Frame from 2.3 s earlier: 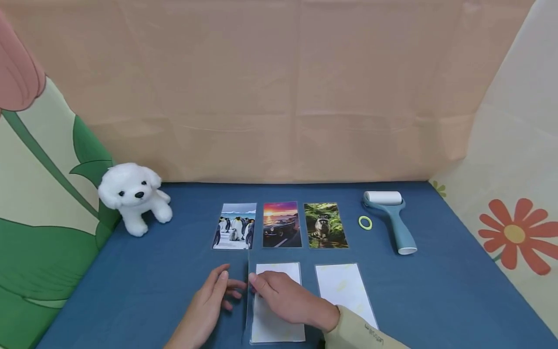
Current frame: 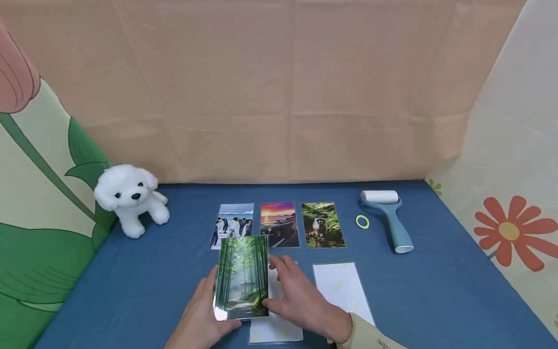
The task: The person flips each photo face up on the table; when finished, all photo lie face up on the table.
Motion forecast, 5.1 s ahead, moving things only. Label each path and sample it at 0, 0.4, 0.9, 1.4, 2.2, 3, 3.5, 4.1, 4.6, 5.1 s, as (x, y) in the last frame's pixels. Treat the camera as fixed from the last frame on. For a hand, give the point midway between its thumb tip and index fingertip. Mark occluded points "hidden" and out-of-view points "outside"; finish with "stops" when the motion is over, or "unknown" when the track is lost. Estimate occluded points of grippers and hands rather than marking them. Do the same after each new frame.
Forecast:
bamboo forest photo: (242, 277) (243, 277) (242, 278) (232, 285) (221, 293) stops
left hand: (226, 292) (227, 292) (226, 295) (217, 302) (203, 313) (204, 316) (211, 308) (244, 299) (256, 298) (258, 295)
right hand: (261, 278) (260, 284) (257, 287) (247, 294) (235, 311) (235, 317) (242, 305) (280, 296) (294, 305) (294, 306)

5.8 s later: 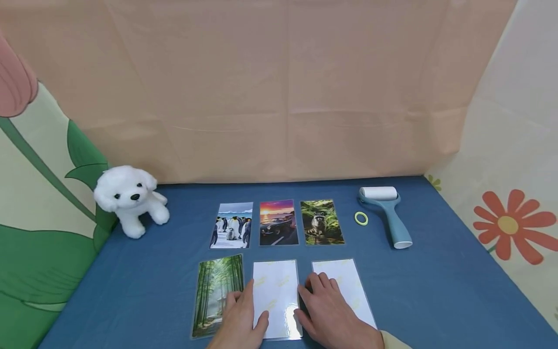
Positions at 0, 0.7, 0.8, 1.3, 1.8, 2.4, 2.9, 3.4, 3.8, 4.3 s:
zebra photo: (276, 299) (281, 293) (283, 292) (296, 291) (308, 288) (309, 286) (301, 279) (291, 280) (287, 278) (285, 277)
left hand: (257, 294) (247, 270) (249, 266) (277, 272) (288, 284) (289, 287) (280, 290) (272, 291) (265, 291) (265, 291)
right hand: (293, 304) (290, 300) (290, 297) (298, 283) (309, 274) (318, 263) (316, 262) (305, 279) (299, 288) (298, 288)

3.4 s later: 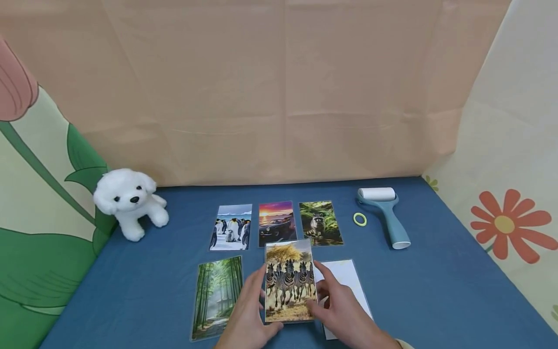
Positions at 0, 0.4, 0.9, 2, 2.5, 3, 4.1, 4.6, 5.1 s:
zebra photo: (290, 281) (287, 279) (285, 278) (282, 293) stops
left hand: (272, 292) (265, 292) (264, 292) (263, 310) (263, 312) (264, 315) (308, 309) (315, 308) (320, 308)
right hand: (304, 280) (299, 289) (298, 289) (294, 311) (294, 313) (295, 314) (342, 291) (358, 303) (357, 304)

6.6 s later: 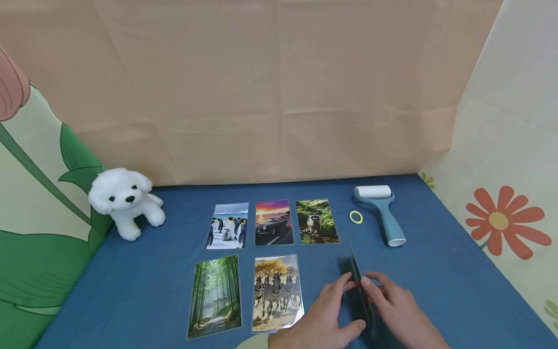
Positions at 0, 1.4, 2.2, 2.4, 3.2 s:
fox photo: (361, 287) (349, 272) (339, 278) (338, 282) (335, 289)
left hand: (354, 293) (327, 285) (318, 289) (322, 293) (327, 305)
right hand: (358, 277) (368, 263) (354, 285) (353, 292) (348, 307)

